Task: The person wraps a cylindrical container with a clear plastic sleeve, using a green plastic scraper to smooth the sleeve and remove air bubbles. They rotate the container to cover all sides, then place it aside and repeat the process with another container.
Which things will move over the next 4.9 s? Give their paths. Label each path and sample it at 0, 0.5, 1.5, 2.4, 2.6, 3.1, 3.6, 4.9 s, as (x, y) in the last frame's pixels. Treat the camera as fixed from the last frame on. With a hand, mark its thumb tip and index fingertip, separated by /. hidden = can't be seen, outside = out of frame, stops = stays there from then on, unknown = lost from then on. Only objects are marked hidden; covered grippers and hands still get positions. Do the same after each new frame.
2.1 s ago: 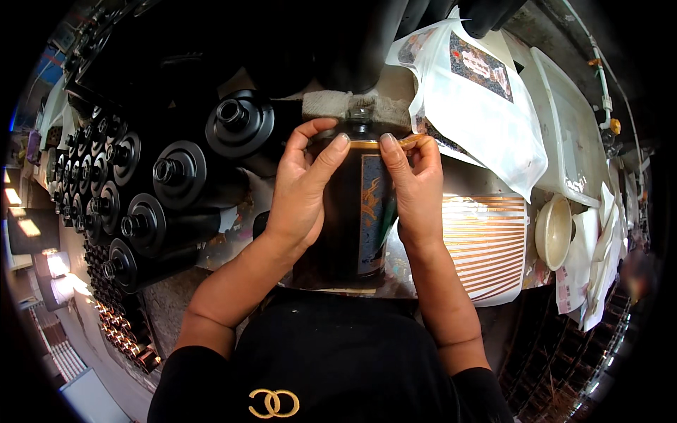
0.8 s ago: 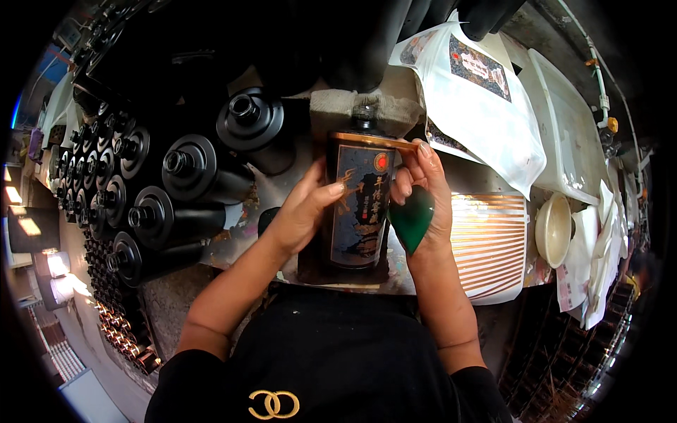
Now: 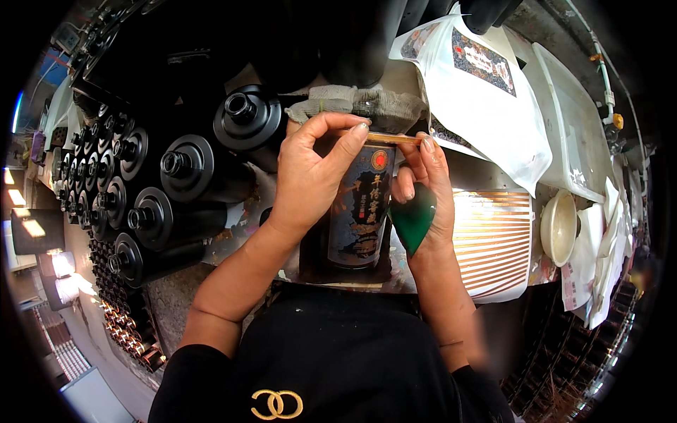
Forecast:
thin gold decal strip: (381, 137) (383, 137) (377, 136) (373, 136) (374, 137) (373, 135) (382, 137) (365, 134)
left hand: (361, 130)/(361, 123) (365, 128)/(364, 124) (344, 193)/(331, 143) (348, 200)/(322, 140) (353, 202)/(312, 129) (356, 194)/(310, 127) (373, 204)/(341, 119) (333, 147)/(316, 109)
right hand: (430, 143)/(418, 135) (432, 144)/(420, 136) (436, 148)/(422, 137) (431, 147)/(414, 135) (428, 148)/(412, 134) (431, 148)/(412, 134) (428, 148)/(411, 132) (418, 146)/(401, 139)

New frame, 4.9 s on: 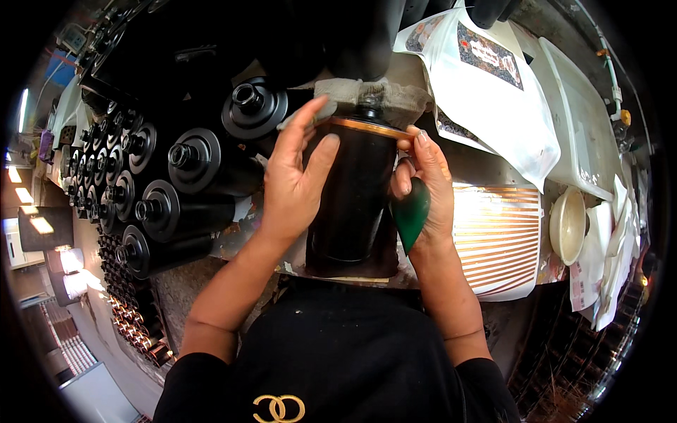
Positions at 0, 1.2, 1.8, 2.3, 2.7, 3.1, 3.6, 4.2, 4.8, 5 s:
green plastic scraper: (410, 213) (411, 226) (414, 229) (414, 216) (412, 215) (412, 215) (410, 213) (413, 205) (409, 147) (417, 150)
thin gold decal strip: (370, 127) (367, 126) (371, 123) (374, 124) (375, 124) (372, 124) (376, 125) (381, 126) (355, 120) (361, 122)
left hand: (338, 139)/(321, 102) (376, 194)/(320, 120) (344, 142)/(337, 105) (363, 114)/(369, 113) (364, 118)/(369, 112) (362, 118)/(369, 111) (365, 121)/(367, 113) (367, 125)/(349, 102) (371, 169)/(346, 132) (357, 159)/(353, 133)
right hand: (424, 138)/(406, 132) (412, 144)/(390, 156) (402, 145)/(380, 154) (392, 124)/(374, 146) (394, 121)/(375, 148) (394, 122)/(374, 149) (391, 124)/(371, 145) (436, 131)/(396, 150) (407, 142)/(426, 122) (416, 142)/(433, 126)

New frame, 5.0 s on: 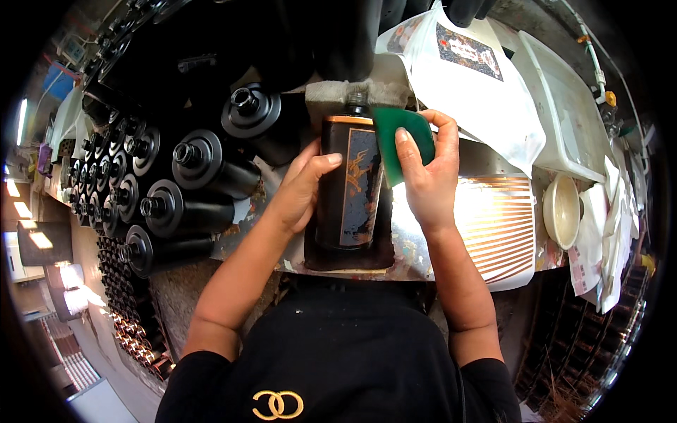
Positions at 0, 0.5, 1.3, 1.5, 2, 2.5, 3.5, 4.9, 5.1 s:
black bottle with gold-decorated label: (349, 180) (349, 178) (352, 187) (348, 178) (346, 178) (343, 178) (342, 180) (337, 163) (334, 159)
green plastic scraper: (402, 141) (405, 153) (394, 195) (418, 143) (396, 143) (393, 145) (394, 144) (478, 305) (465, 305)
thin gold decal strip: (349, 119) (353, 119) (366, 131) (355, 120) (347, 118) (343, 118) (344, 114) (345, 97) (346, 94)
left hand: (346, 151)/(343, 131) (340, 135)/(346, 129) (343, 127)/(352, 133) (339, 131)/(346, 129) (356, 164)/(343, 135) (348, 163)/(338, 137) (338, 151)/(345, 141) (339, 226)/(314, 167) (335, 223)/(313, 167)
right hand: (400, 133)/(416, 118) (424, 130)/(414, 123) (400, 133)/(381, 137) (426, 133)/(416, 122) (389, 136)/(400, 125) (390, 136)/(400, 127) (395, 138)/(399, 130) (496, 279)/(483, 285) (480, 278)/(472, 281)

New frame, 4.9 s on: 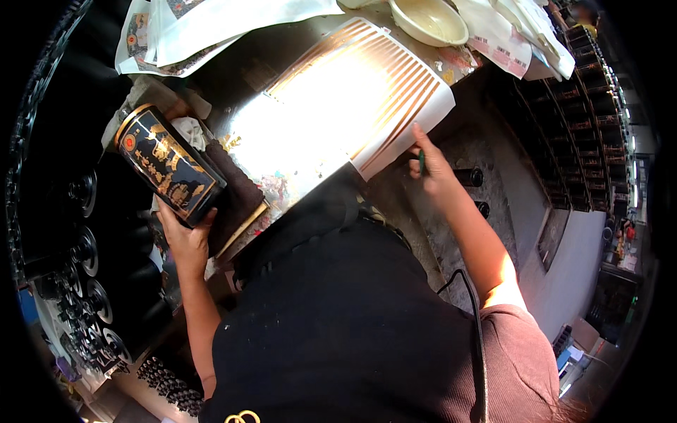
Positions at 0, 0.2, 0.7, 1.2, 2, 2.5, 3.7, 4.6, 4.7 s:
green plastic scraper: (422, 162) (409, 172) (422, 191) (441, 201) (309, 222) (269, 249) (278, 237) (265, 241) (265, 241)
thin gold decal strip: (400, 129) (404, 127) (408, 139) (420, 142) (245, 204) (214, 209) (218, 201) (212, 208) (212, 208)
left hand: (213, 206)/(162, 182) (209, 206)/(163, 182) (208, 207)/(165, 184) (222, 207)/(159, 180) (221, 206)/(151, 185) (206, 222)/(168, 190) (195, 220)/(176, 190) stops
right hand: (414, 125)/(411, 141) (397, 137)/(396, 147) (403, 161)/(405, 169) (416, 173)/(415, 182) (248, 178)/(236, 184) (214, 203)/(209, 199) (229, 190)/(231, 186) (213, 204)/(229, 188) (213, 204)/(229, 188)

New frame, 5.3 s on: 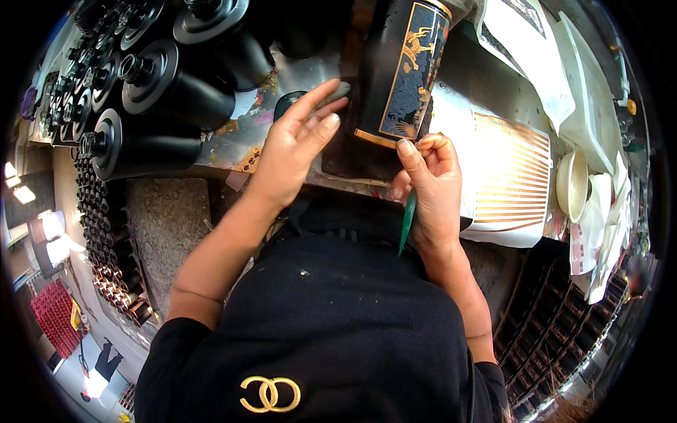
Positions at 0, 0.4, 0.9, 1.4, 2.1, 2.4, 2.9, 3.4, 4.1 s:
black bottle with gold-decorated label: (401, 70) (400, 71) (404, 72) (403, 73) (402, 73) (407, 72) (410, 76) stops
green plastic scraper: (407, 220) (408, 221) (429, 231) (430, 225) (428, 225) (428, 223) (431, 224) (428, 222) (423, 224)
thin gold decal strip: (381, 141) (381, 142) (400, 146) (408, 148) (403, 146) (413, 148) (417, 149) (415, 149) (403, 148)
left hand: (340, 124)/(331, 82) (347, 166)/(340, 113) (374, 145)/(362, 72) (388, 145)/(356, 78) (377, 153)/(361, 82) (403, 151)/(362, 69) (387, 143)/(411, 99) (398, 145)/(362, 75) (390, 149)/(405, 100)
right hand: (399, 145)/(417, 148) (401, 146)/(417, 145) (454, 155)/(431, 145) (446, 152)/(432, 150) (443, 152)/(429, 147) (438, 149)/(428, 148) (443, 150)/(431, 149) (435, 150)/(429, 150) (428, 155)/(428, 151)

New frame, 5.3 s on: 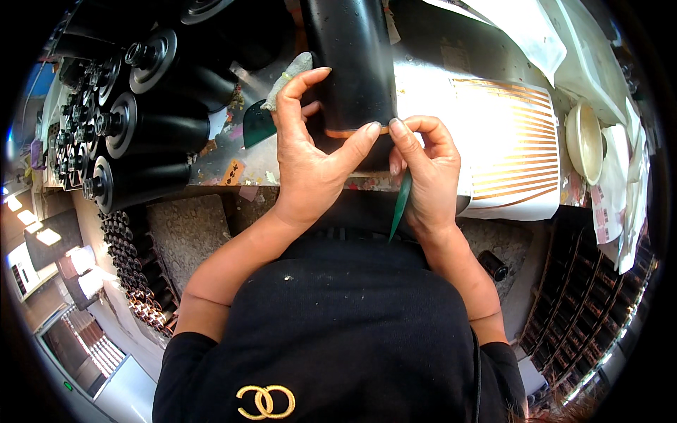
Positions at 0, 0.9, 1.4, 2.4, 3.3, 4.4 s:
green plastic scraper: (401, 203) (423, 195) (426, 192) (423, 190) (409, 203) (411, 198)
thin gold decal strip: (355, 132) (362, 130) (361, 131) (335, 133) (352, 130) (344, 131)
left hand: (372, 130)/(324, 74) (349, 132)/(309, 62) (348, 138)/(309, 67) (366, 132)/(306, 66) (341, 113)/(306, 62) (369, 133)/(305, 63)
right hand: (393, 130)/(399, 128) (372, 125)/(378, 97) (375, 125)/(376, 99) (373, 128)/(370, 100) (369, 120)/(369, 114) (387, 109)/(365, 111)

